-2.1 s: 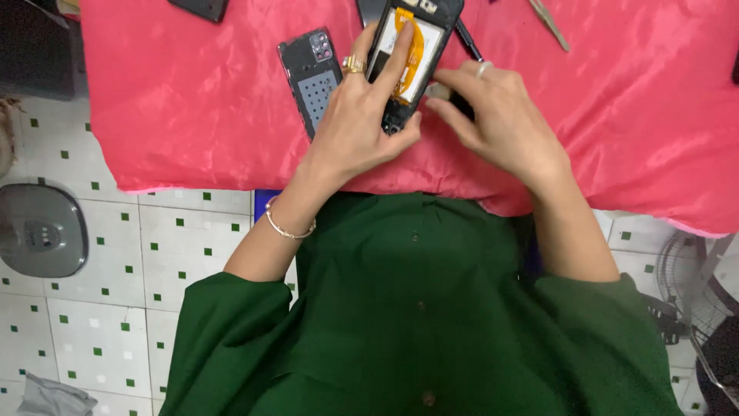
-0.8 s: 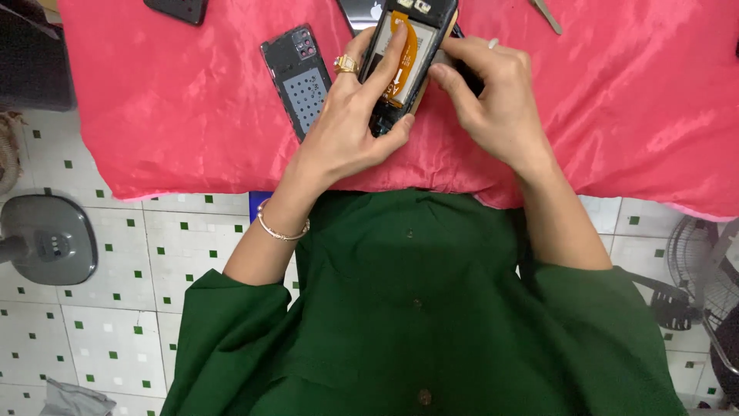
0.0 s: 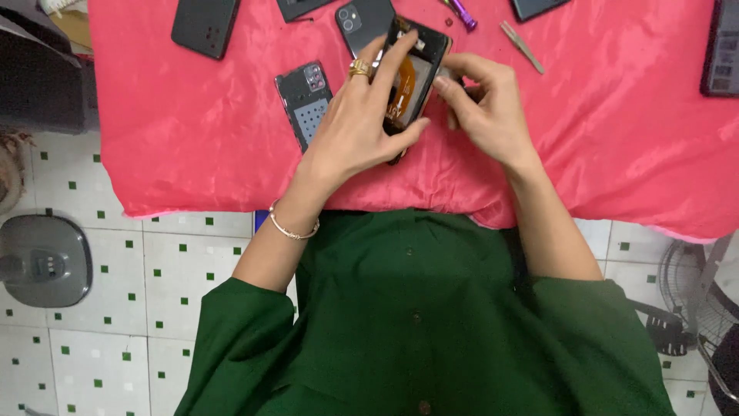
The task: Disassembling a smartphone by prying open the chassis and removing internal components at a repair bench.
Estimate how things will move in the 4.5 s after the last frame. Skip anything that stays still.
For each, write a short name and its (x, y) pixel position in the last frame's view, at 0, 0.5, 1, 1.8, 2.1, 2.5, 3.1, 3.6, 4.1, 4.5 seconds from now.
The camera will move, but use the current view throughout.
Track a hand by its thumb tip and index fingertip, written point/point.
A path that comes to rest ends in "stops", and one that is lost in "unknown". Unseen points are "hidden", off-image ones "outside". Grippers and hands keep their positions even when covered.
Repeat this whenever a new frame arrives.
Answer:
opened black smartphone with orange flex cable: (406, 87) (415, 88) (423, 89) (425, 86) (424, 91) (423, 90) (419, 107) stops
black-handled metal pry tool: (460, 83) (463, 85) (470, 88) (476, 84) (476, 78) (471, 84) stops
left hand: (427, 122)/(413, 36) (435, 93)/(439, 32) (442, 94)/(443, 34) (447, 86)/(443, 45) (449, 83)/(444, 42) (445, 82)/(448, 45) (450, 85)/(445, 47) (442, 91)/(444, 43) (444, 93)/(445, 51) (441, 88)/(439, 45)
right hand: (436, 79)/(428, 66) (432, 84)/(430, 82) (450, 78)/(444, 85) (454, 71)/(448, 72) (452, 67)/(446, 74) (458, 72)/(451, 87) (456, 62)/(465, 92) (457, 65)/(467, 84) (458, 67)/(471, 96) (457, 86)/(473, 101)

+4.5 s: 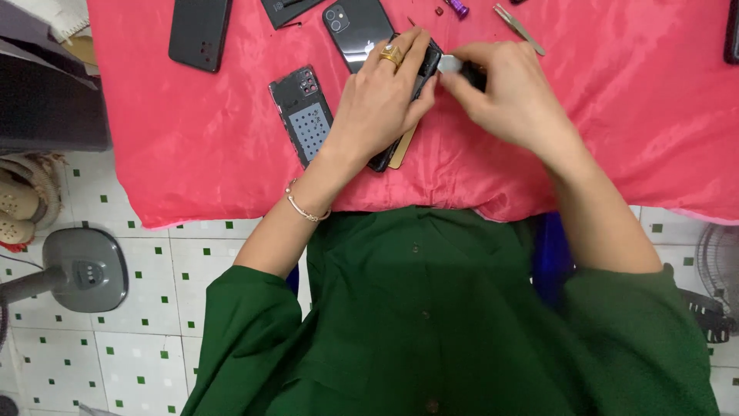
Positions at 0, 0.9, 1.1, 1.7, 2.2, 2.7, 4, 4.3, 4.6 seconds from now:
opened black smartphone with orange flex cable: (413, 98) (415, 114) (416, 115) (397, 106) (411, 106) (424, 112) (471, 77) (474, 76) (494, 134)
black-handled metal pry tool: (464, 72) (467, 73) (468, 75) (476, 98) (445, 107) (451, 116) (508, 116) (515, 119) (496, 123)
left hand: (433, 78)/(427, 33) (436, 90)/(436, 54) (434, 92)/(436, 57) (398, 56)/(414, 31) (411, 59)/(417, 20) (437, 81)/(429, 20) (431, 165)/(382, 82) (435, 165)/(368, 87) (404, 135)/(393, 78)
right hand: (448, 75)/(466, 89) (449, 80)/(439, 76) (449, 83)/(437, 73) (434, 107)/(434, 79) (398, 126)/(394, 75) (421, 129)/(415, 64) (446, 119)/(450, 89) (449, 119)/(442, 88) (469, 129)/(463, 134)

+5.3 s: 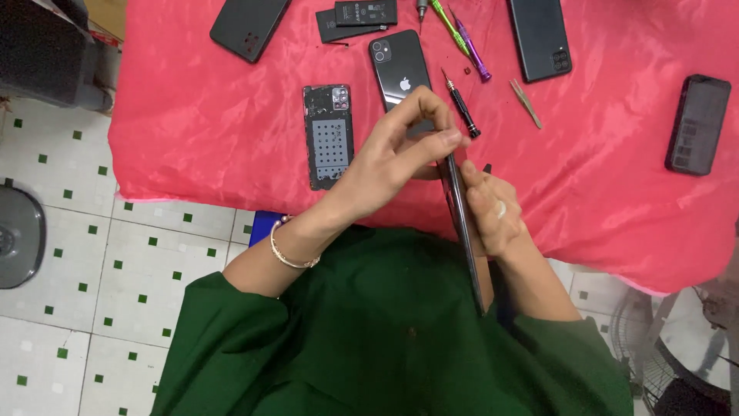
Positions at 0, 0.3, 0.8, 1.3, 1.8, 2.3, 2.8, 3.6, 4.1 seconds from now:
opened black smartphone with orange flex cable: (468, 220) (460, 195) (439, 169) (474, 146) (505, 155) (502, 155) (496, 150) (493, 150) (488, 156)
black-handled metal pry tool: (486, 170) (484, 154) (497, 164) (510, 175) (522, 182) (516, 179) (498, 161) (493, 171) (505, 168)
left hand: (457, 131)/(452, 128) (453, 109)/(438, 116) (442, 100)/(428, 103) (494, 150)/(467, 129) (501, 147)/(499, 136) (495, 141)/(490, 135) (487, 138)/(476, 128) (501, 152)/(481, 133) (489, 160)/(482, 140)
right hand: (465, 207)/(465, 192) (462, 179)/(464, 160) (475, 144)/(468, 130) (491, 172)/(512, 131) (511, 173)/(510, 149) (504, 167)/(509, 141) (495, 158)/(497, 142) (487, 167)/(484, 144) (504, 161)/(498, 152)

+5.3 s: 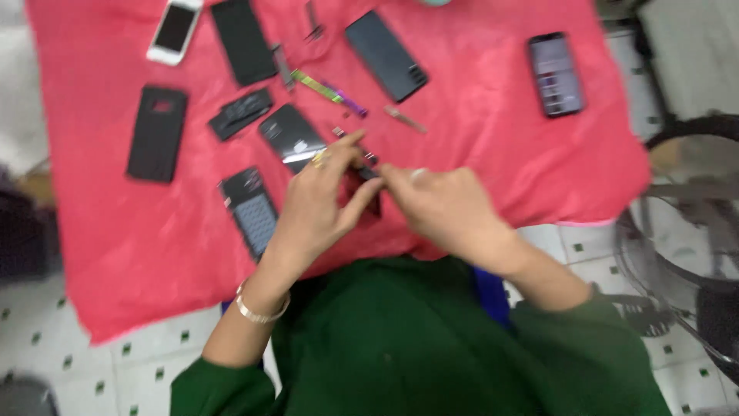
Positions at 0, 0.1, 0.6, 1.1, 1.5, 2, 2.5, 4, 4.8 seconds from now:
opened black smartphone with orange flex cable: (367, 185) (368, 184) (362, 183) (359, 186) (360, 183) (363, 181) (364, 176) (347, 182) (346, 179)
black-handled metal pry tool: hidden hidden (397, 186) (385, 195) (381, 197) (380, 199) (387, 187) (380, 198) (387, 192)
left hand: (380, 181)/(364, 165) (377, 181)/(364, 168) (380, 176)/(362, 165) (373, 181)/(361, 157) (369, 183)/(352, 180) (371, 179)/(352, 177) (374, 175)/(355, 166) (338, 168)/(312, 163) (347, 177)/(317, 175)
right hand: (396, 187)/(384, 176) (392, 190)/(380, 174) (386, 186)/(374, 175) (384, 188)/(376, 183) (381, 200)/(372, 180) (382, 203)/(372, 179) (387, 188)/(391, 168) (364, 195)/(353, 183) (376, 192)/(374, 173)

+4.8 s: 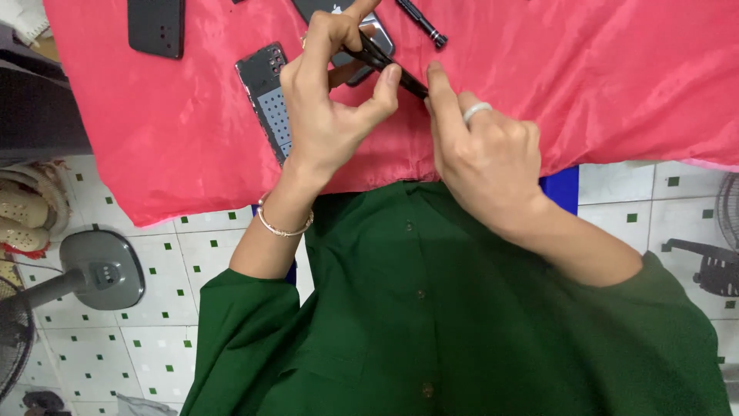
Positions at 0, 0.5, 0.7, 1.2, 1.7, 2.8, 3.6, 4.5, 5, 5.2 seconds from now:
opened black smartphone with orange flex cable: (393, 72) (411, 78) (403, 76) (407, 74) (393, 56) (409, 74) (412, 66) (422, 65) (422, 62) (434, 72)
black-handled metal pry tool: (452, 98) (460, 93) (463, 69) (452, 67) (469, 93) hidden hidden (441, 96) (449, 103) (453, 106)
left hand: (395, 69)/(349, 63) (410, 46)/(383, 17) (414, 13)/(381, 4) outside/(381, 15) (410, 39)/(381, 20) (382, 102)/(361, 88) (410, 63)/(373, 60) (415, 66)/(381, 62) (431, 77)/(394, 57) (443, 80)/(400, 70)
right hand: (435, 95)/(437, 64) (441, 86)/(425, 61) (443, 61)/(422, 60) (434, 52)/(417, 50) (442, 67)/(437, 83) (433, 110)/(425, 84) (438, 110)/(432, 73) (443, 99)/(432, 78) (446, 88)/(444, 60) (453, 96)/(469, 97)

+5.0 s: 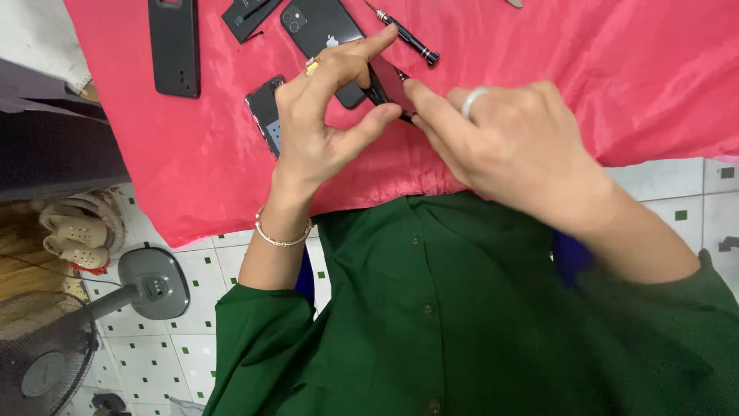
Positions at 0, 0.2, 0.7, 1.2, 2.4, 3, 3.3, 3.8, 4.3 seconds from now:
opened black smartphone with orange flex cable: (390, 90) (403, 98) (414, 110) (423, 108) (467, 109) (475, 92) (474, 92) (465, 98) (463, 105)
black-handled metal pry tool: (428, 123) (431, 126) (441, 133) (459, 122) (507, 92) (506, 98) (506, 101) (505, 106) (496, 116)
left hand: (400, 103)/(364, 87) (413, 105)/(370, 99) (431, 143)/(389, 111) (434, 120)/(407, 96) (489, 101)/(460, 87) (486, 87)/(476, 72) (483, 91)/(481, 79) (497, 104)/(470, 78) (490, 112)/(464, 96)
right hand: (424, 108)/(418, 83) (429, 117)/(446, 116) (444, 133)/(453, 124) (466, 121)/(471, 118) (512, 102)/(558, 96) (522, 93)/(561, 96) (539, 88)/(514, 74) (511, 113)/(494, 79) (503, 113)/(491, 81)

